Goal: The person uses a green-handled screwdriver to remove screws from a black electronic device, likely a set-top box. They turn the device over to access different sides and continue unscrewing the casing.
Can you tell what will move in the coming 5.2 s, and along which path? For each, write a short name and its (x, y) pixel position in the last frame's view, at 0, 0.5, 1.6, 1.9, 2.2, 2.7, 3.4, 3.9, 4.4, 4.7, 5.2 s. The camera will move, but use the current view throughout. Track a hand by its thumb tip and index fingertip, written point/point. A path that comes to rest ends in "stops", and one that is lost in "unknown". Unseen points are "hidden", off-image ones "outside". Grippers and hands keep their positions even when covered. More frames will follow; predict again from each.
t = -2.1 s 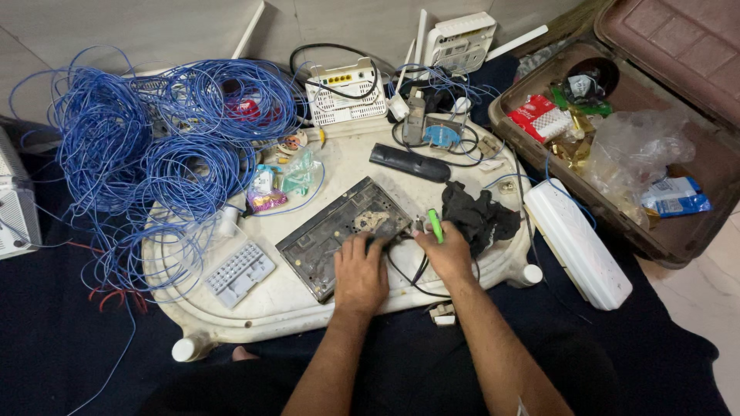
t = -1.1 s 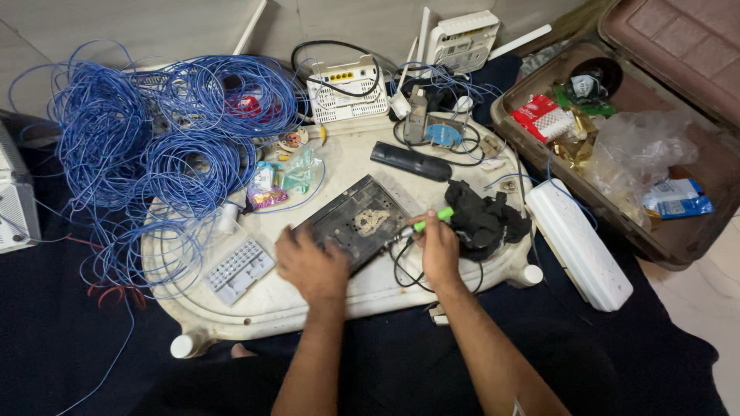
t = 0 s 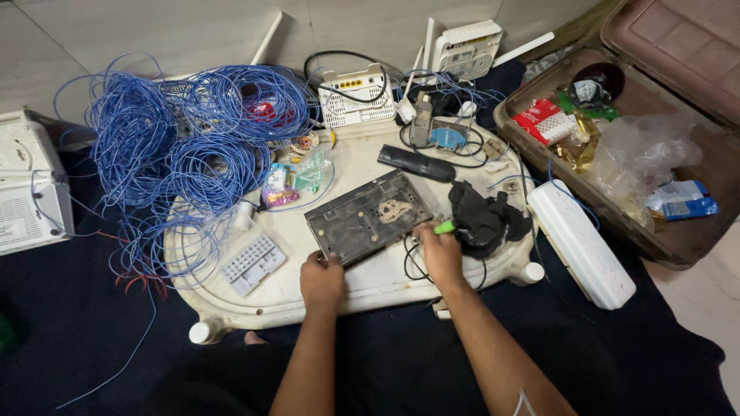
green-handled screwdriver: (443, 229) (499, 220) (445, 230) (407, 240) (395, 245) (391, 243) (387, 257) (392, 250) (400, 247) (399, 247) (406, 239)
black cloth: (488, 220) (533, 224) (501, 226) stops
black power cord: (416, 260) (416, 260) (416, 260) (408, 280) (392, 283) (392, 287) (391, 290) (385, 289) (391, 288) (392, 287) (396, 280)
left hand: (333, 255)/(322, 254) (373, 269)/(370, 252) (404, 283)/(410, 265) (393, 268)/(389, 256) (365, 258)/(355, 240) (371, 259)/(362, 241) (336, 259)/(332, 250) (348, 264)/(329, 252) stops
right hand: (424, 227)/(419, 230) (499, 221)/(503, 207) (440, 238)/(453, 230) (401, 247)/(408, 234) (385, 255)/(388, 246) (386, 256)/(381, 249) (378, 273)/(377, 262) (380, 268)/(382, 261) (388, 261)/(389, 252) (390, 260)/(388, 252) (400, 253)/(397, 244)

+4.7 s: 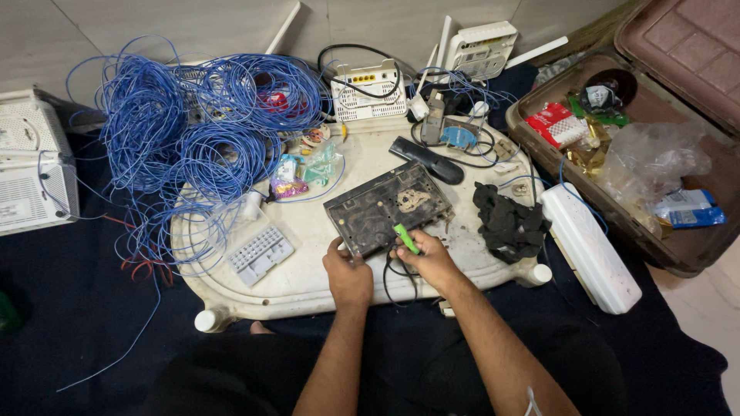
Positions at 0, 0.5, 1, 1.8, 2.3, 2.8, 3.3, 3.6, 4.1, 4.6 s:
black set-top box: (386, 208) (385, 208) (386, 206) (387, 204) (389, 205) (386, 205) (387, 206) (388, 210) (381, 196) (400, 227)
green-handled screwdriver: (407, 239) (414, 232) (413, 231) (394, 252) (429, 233) (432, 222) (478, 211) (449, 213) (456, 205) (466, 202)
black power cord: (400, 277) (404, 271) (407, 269) (406, 276) (419, 266) (422, 261) (446, 247) (450, 253) stops
left hand: (358, 256)/(340, 240) (357, 255)/(339, 238) (357, 254)/(340, 237) (357, 257)/(343, 237) (358, 259)/(344, 237) (362, 256)/(342, 233) (362, 250)/(339, 235) (358, 244)/(342, 240) (342, 242)/(318, 214) (343, 243)/(332, 209)
right hand: (397, 251)/(396, 244) (408, 245)/(405, 236) (402, 242)/(402, 236) (389, 268)/(390, 261) (423, 246)/(425, 243) (420, 231)/(429, 216) (470, 219)/(483, 207) (433, 211)/(457, 196) (433, 222)/(443, 205) (466, 202)/(452, 206)

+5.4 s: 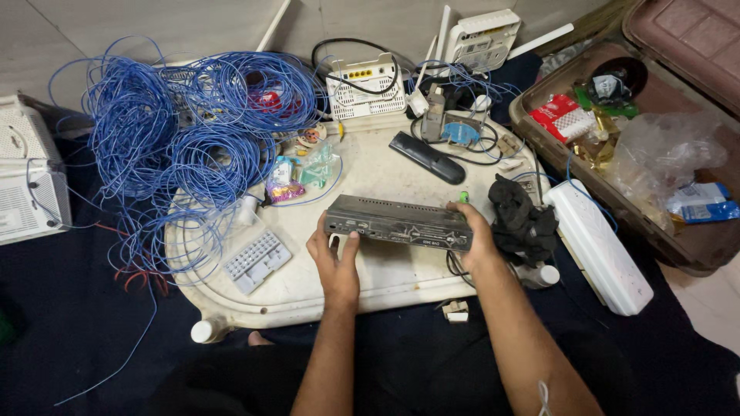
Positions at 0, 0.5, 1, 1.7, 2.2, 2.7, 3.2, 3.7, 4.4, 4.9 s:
black set-top box: (397, 224) (398, 228) (383, 235) (385, 224) (370, 208) (407, 220) (414, 223) (403, 228) stops
green-handled screwdriver: (464, 199) (452, 204) (444, 206) (428, 217) (416, 227) (423, 233) (516, 193) (486, 190) stops
left hand: (354, 234)/(326, 211) (338, 237)/(323, 210) (321, 236)/(312, 215) (372, 226)/(310, 219) (390, 233)/(362, 207) (406, 279)/(390, 215) (376, 263)/(381, 229) (345, 245)/(347, 215) (344, 241)/(349, 223) (341, 235)/(348, 222)
right hand: (460, 203)/(448, 205) (453, 214)/(436, 214) (441, 208)/(429, 223) (455, 200)/(437, 220) (410, 235)/(405, 235) (415, 248)/(410, 252) (503, 198)/(493, 197) (475, 195)/(466, 196) stops

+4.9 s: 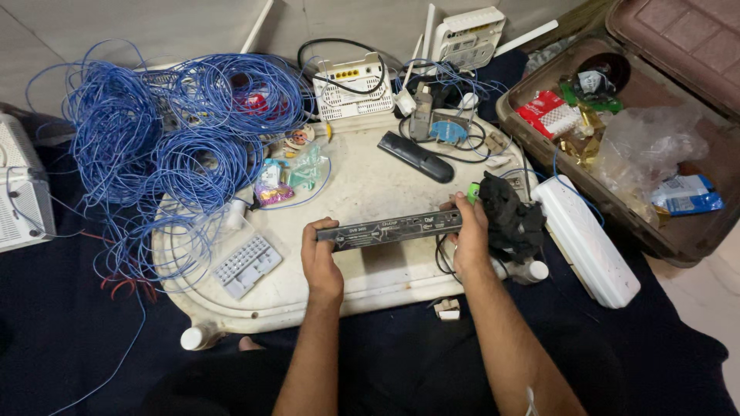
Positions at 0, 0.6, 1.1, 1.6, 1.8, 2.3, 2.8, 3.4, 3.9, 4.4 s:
black set-top box: (388, 231) (389, 230) (389, 230) (387, 226) (390, 221) (394, 220) (393, 220) (396, 218) (399, 221) (406, 246)
green-handled screwdriver: (473, 192) (472, 192) (483, 200) (489, 199) (359, 221) (459, 202) (351, 230) (369, 228) (469, 205) (486, 203)
black cloth: (511, 217) (511, 217) (511, 217) (475, 201) (412, 216) (495, 210) (407, 226) (418, 223) (480, 224) (461, 218)
left hand: (328, 238)/(335, 225) (328, 239)/(334, 224) (328, 239)/(333, 222) (326, 236)/(331, 222) (325, 225)/(337, 223) (321, 219)/(337, 217) (320, 220)/(336, 216) (322, 219)/(339, 218) (320, 219)/(338, 218) (342, 245)/(337, 228)
right hand: (462, 196)/(453, 198) (461, 197)/(453, 198) (469, 192)/(475, 199) (465, 200)/(490, 181) (348, 232)/(364, 216) (443, 209)/(463, 202) (353, 240)/(360, 211) (370, 237)/(375, 209) (461, 216)/(476, 197) (463, 206)/(468, 202)

